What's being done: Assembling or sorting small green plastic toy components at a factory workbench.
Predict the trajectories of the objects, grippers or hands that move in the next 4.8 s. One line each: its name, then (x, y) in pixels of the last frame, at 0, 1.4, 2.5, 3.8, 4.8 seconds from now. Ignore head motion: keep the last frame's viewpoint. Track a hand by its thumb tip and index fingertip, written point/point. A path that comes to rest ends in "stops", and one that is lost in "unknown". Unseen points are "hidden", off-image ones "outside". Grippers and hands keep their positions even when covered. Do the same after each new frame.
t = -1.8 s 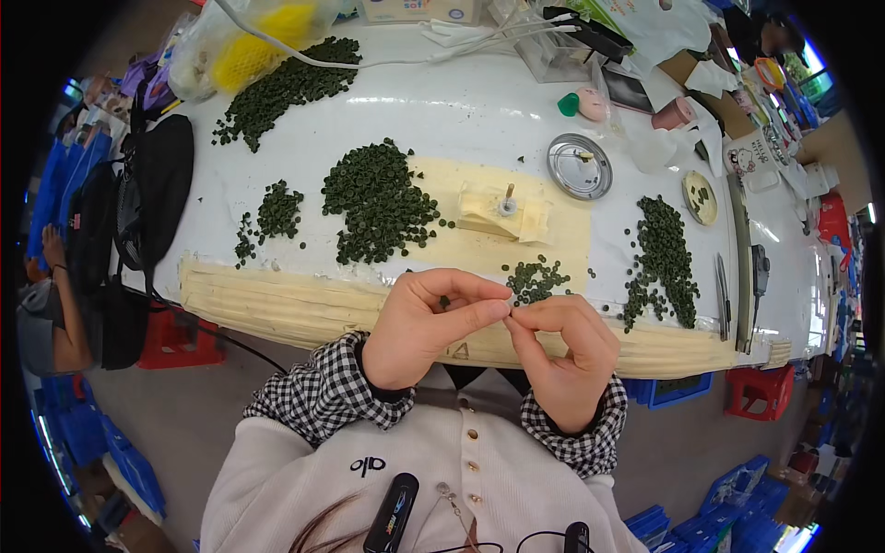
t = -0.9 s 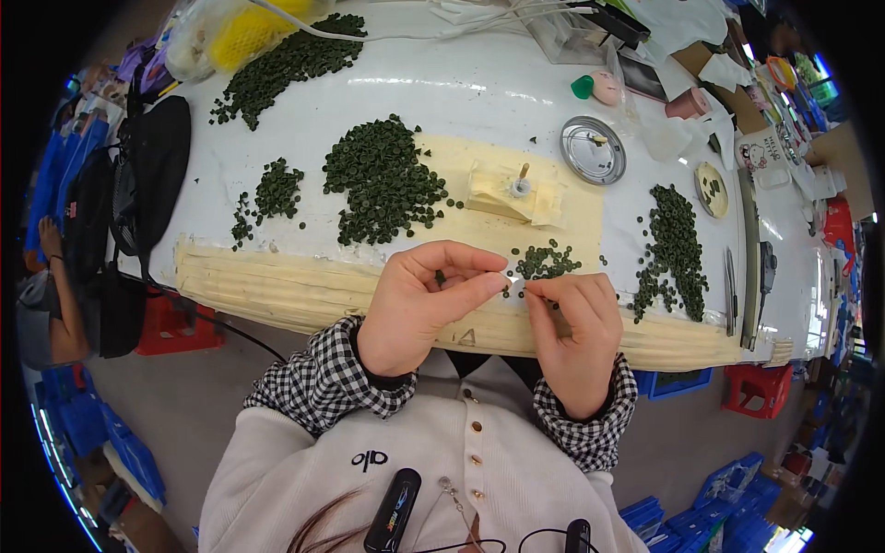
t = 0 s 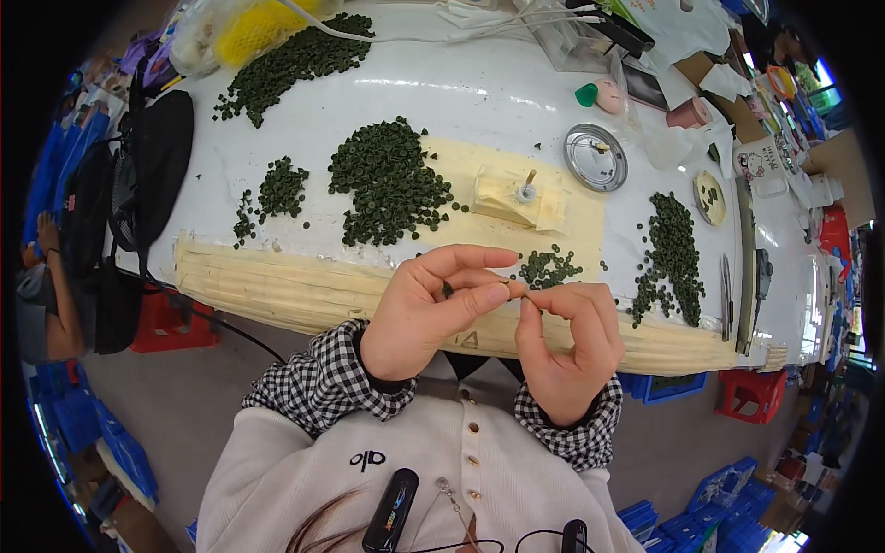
small green plastic cone: hidden (518, 299) (503, 285) (503, 301) (514, 309)
left hand: (500, 291)/(511, 263) (500, 308)/(509, 291) (488, 290)/(502, 279) (495, 310)/(497, 296) (493, 319)/(500, 312)
right hand: (531, 306)/(542, 298) (527, 310)/(538, 301) (514, 328)/(530, 319) (520, 317)/(518, 302) (521, 320)/(527, 305)

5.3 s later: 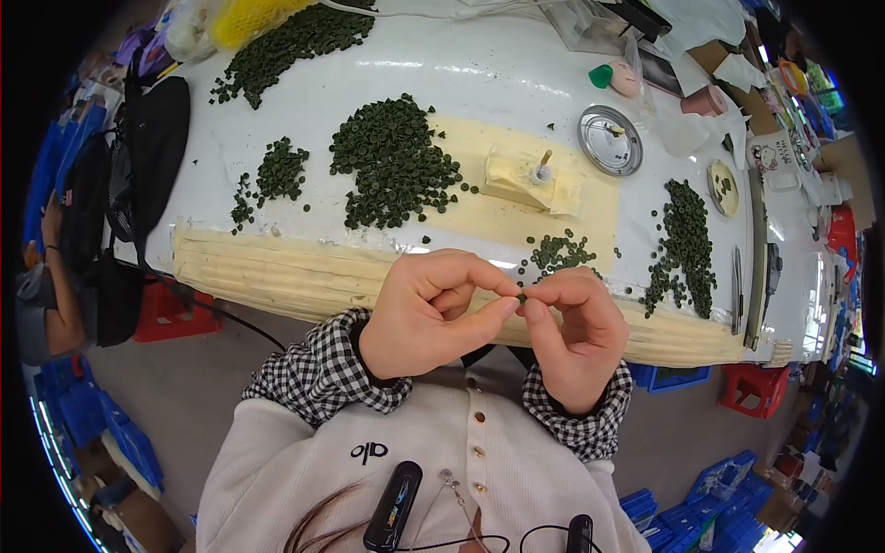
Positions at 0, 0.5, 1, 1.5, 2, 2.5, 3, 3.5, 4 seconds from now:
small green plastic cone: hidden hidden hidden hidden hidden hidden (508, 262) (520, 277) (524, 306)
left hand: (497, 311)/(508, 297) (500, 302)/(505, 291) (407, 194)/(426, 194) (425, 209)/(463, 211) (479, 231)/(515, 229) (489, 255)/(514, 243) (486, 255)/(518, 252) (502, 278)/(522, 273) (507, 309)/(519, 303)
right hand: (529, 308)/(536, 296) (525, 299)/(533, 290) (548, 278)/(556, 272) (548, 270)/(559, 259) (568, 268)/(575, 261) (557, 286)/(560, 267) (553, 294)/(563, 282) (531, 300)/(540, 284) (528, 315)/(545, 301)

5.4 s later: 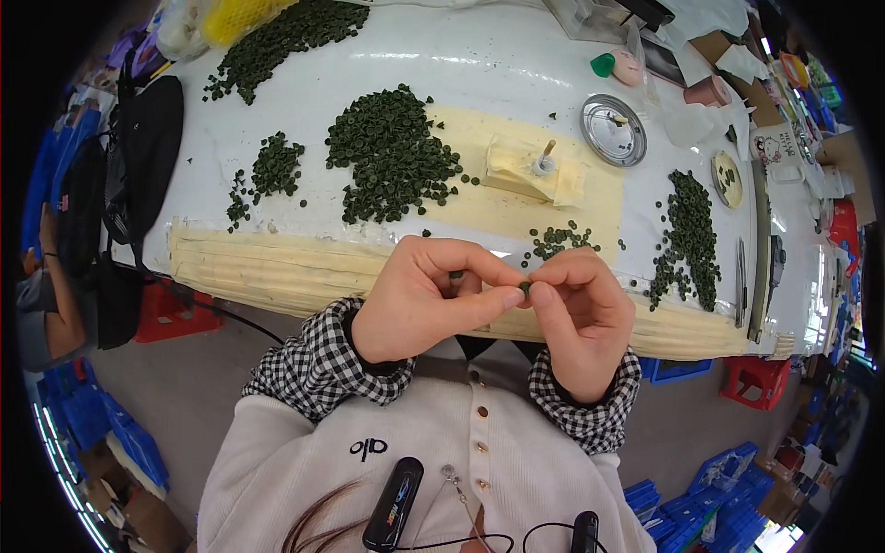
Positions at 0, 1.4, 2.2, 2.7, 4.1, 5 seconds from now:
left hand: (506, 299)/(517, 287) (501, 299)/(509, 286) (415, 194)/(438, 202) (434, 217)/(455, 190) (504, 262)/(528, 264) (512, 266)/(534, 265)
right hand: (533, 292)/(537, 278) (532, 291)/(534, 270) (582, 259)/(587, 242) (553, 263)/(562, 254) (556, 284)/(557, 270) (547, 280)/(551, 261)

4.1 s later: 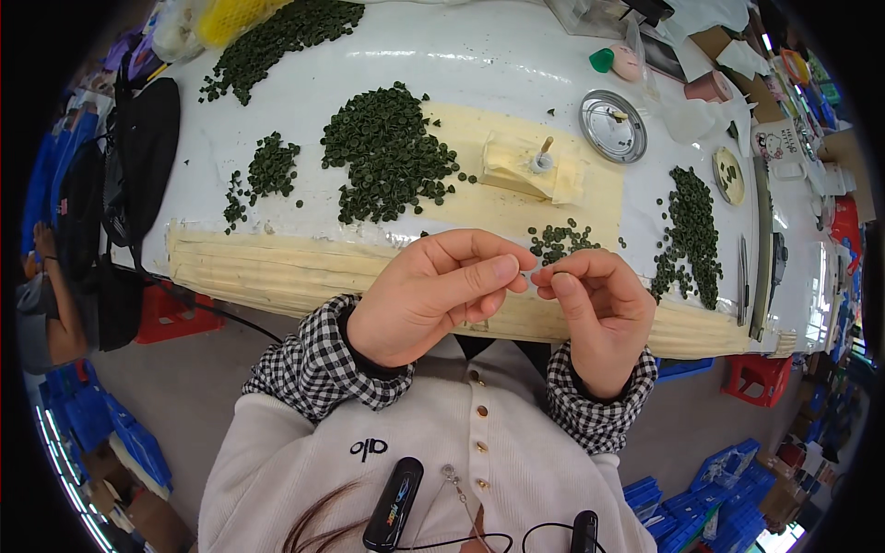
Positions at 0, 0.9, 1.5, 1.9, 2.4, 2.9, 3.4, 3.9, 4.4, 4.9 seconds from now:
small green plastic cone: hidden hidden hidden (509, 268) (522, 277) (523, 271) (523, 272) (522, 272) (524, 272) (528, 282)
left hand: (501, 261)/(526, 263) (510, 266)/(532, 264) (493, 250)/(516, 255) (487, 265)/(505, 257) (503, 277)/(528, 268) (506, 271)/(522, 260) (505, 267)/(521, 263) (505, 270)/(523, 267) (504, 275)/(525, 266) (505, 288)/(520, 282)
right hand: (555, 284)/(556, 269) (545, 279)/(550, 260) (555, 282)/(568, 269) (546, 289)/(560, 276) (546, 286)/(559, 272) (536, 282)/(546, 265) (536, 287)/(545, 266) (550, 286)/(561, 273) (536, 287)/(547, 267) (534, 292)/(549, 278)

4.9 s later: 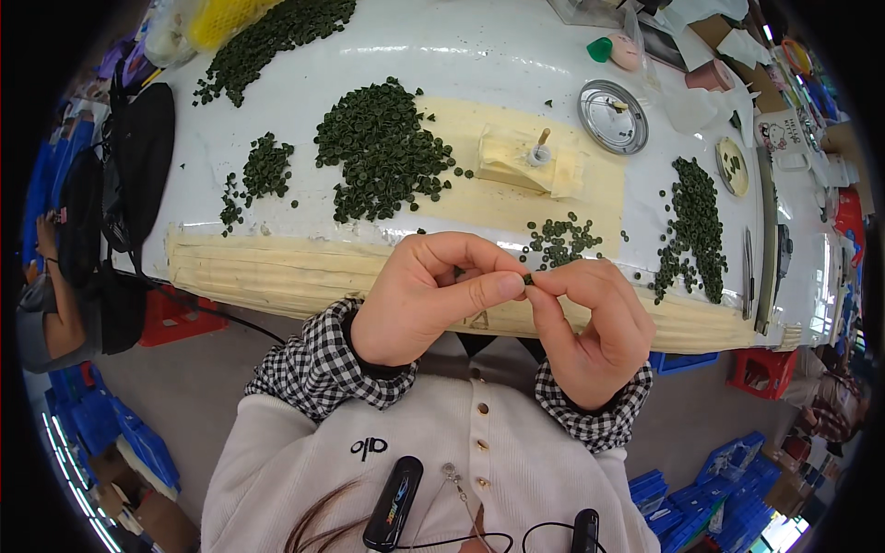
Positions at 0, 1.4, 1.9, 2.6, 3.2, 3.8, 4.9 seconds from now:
small green plastic cone: (528, 279) (523, 284) (526, 279) (521, 272) (495, 236) hidden hidden
left hand: (504, 286)/(520, 279) (506, 273)/(515, 285) (507, 284)/(516, 279) (503, 279)/(511, 274) (468, 232)/(486, 240) (396, 197)/(420, 191) (470, 229)/(512, 251)
right hand: (535, 290)/(550, 275) (526, 292)/(542, 278) (536, 293)/(541, 276) (529, 281)/(531, 269) (538, 278)/(537, 258) (540, 278)/(541, 259) (556, 274)/(561, 250)

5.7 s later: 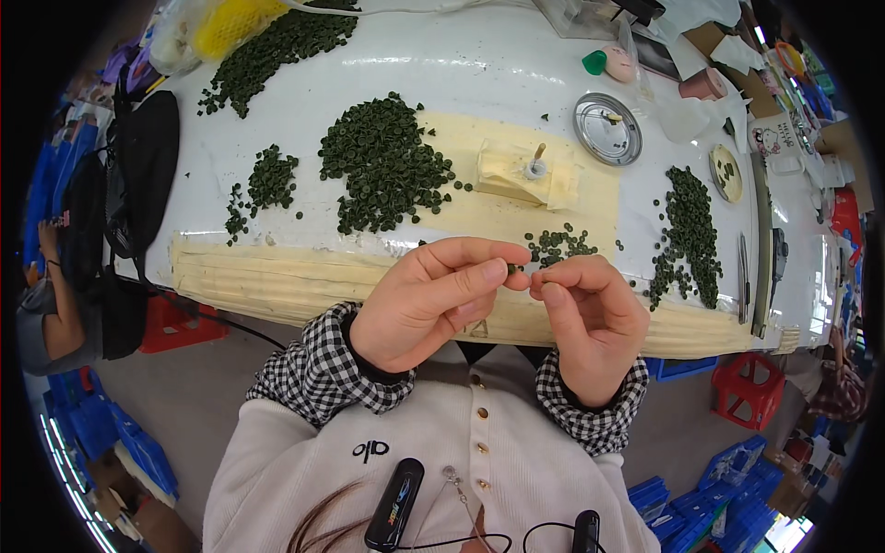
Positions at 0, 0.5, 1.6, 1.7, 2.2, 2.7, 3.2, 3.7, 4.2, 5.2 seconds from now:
small green plastic cone: (510, 268) (518, 282) (526, 297) (526, 298) (522, 281) (520, 284) hidden hidden hidden hidden
left hand: (486, 266)/(518, 254) (498, 271)/(517, 283) (511, 288)/(514, 304) (508, 284)/(514, 298) (502, 290)/(510, 286) (501, 291)/(511, 281) (403, 198)/(427, 203) (422, 210)/(460, 209) (456, 230)/(500, 221) (473, 253)/(502, 251)
right hand: (543, 292)/(547, 275) (534, 286)/(548, 274) (519, 311)/(534, 299) (521, 304)/(537, 295) (534, 294)/(537, 276) (528, 292)/(532, 278) (578, 265)/(587, 258) (561, 257)/(567, 252) (558, 274)/(558, 259) (568, 269)/(567, 254)

